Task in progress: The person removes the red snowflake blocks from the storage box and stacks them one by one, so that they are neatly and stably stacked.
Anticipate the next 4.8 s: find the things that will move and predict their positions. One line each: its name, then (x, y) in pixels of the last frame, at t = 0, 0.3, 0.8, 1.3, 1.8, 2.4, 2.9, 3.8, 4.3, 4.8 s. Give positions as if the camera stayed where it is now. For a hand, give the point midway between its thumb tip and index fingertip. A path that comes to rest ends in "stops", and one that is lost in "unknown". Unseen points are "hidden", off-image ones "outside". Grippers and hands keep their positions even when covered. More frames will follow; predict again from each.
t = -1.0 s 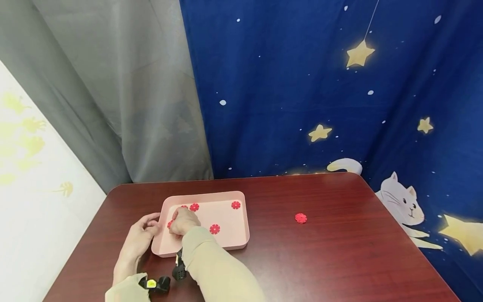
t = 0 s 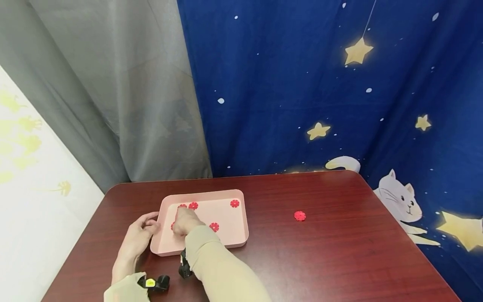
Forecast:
red snowflake block: (171, 227) (171, 228) (177, 201) (228, 191) (273, 200) (301, 211) (300, 214) stops

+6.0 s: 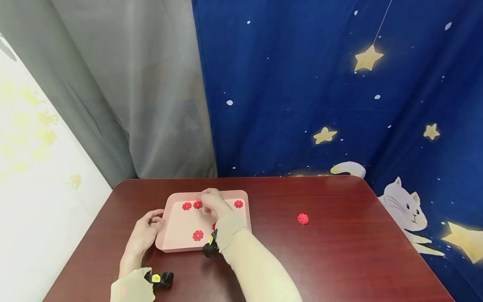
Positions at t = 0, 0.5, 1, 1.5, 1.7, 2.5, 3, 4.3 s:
red snowflake block: (198, 205) hidden hidden hidden hidden (209, 192) (257, 186) (307, 214)
right hand: (193, 197) (190, 210) (189, 210) (191, 212) (193, 212) (202, 188) (252, 180) (305, 211)

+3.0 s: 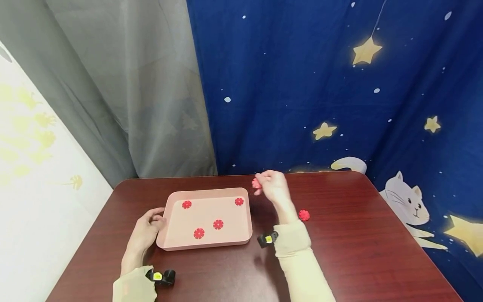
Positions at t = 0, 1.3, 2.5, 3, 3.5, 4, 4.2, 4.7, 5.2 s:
red snowflake block: (257, 184) (307, 210) (304, 215) stops
right hand: (251, 178) (305, 208) (308, 202) (296, 192) (251, 192) (200, 194) (186, 196) (182, 207) (183, 211)

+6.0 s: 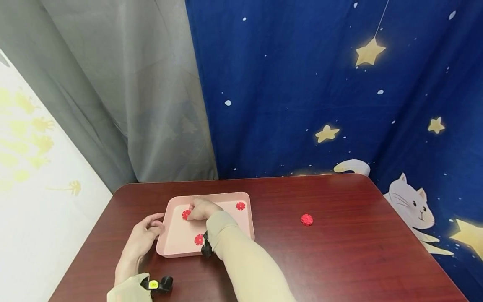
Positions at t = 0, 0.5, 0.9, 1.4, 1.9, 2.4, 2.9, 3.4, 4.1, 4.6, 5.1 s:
red snowflake block: (186, 215) (192, 199) (221, 191) (272, 194) (310, 211) (308, 218) stops
right hand: (185, 217) (190, 203) (218, 195) (268, 197) (306, 213) (308, 218) (308, 219) (312, 215) (301, 204) (258, 200) (233, 201)

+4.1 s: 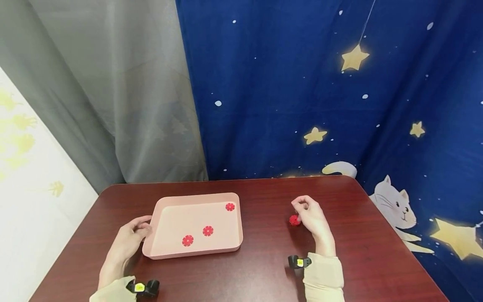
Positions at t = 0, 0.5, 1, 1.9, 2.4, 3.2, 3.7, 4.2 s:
red snowflake block: (230, 207) (230, 207) (230, 207) (219, 214) (213, 218) (216, 204) (251, 204) (276, 209)
right hand: (290, 204) (248, 199) (223, 201) (218, 216) (209, 218) (214, 204) (249, 203) (274, 208)

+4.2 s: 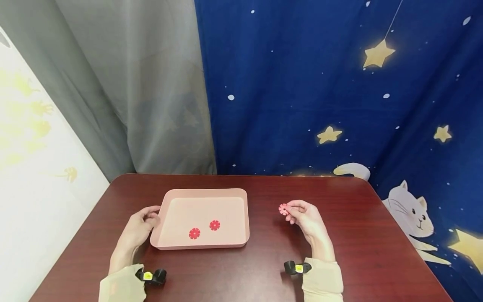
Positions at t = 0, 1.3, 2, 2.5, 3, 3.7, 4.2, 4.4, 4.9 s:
red snowflake block: (285, 209) (304, 218) stops
right hand: (282, 208) (304, 217) (303, 217) (307, 211) (288, 206) (233, 218) (212, 222) (210, 225) (211, 230)

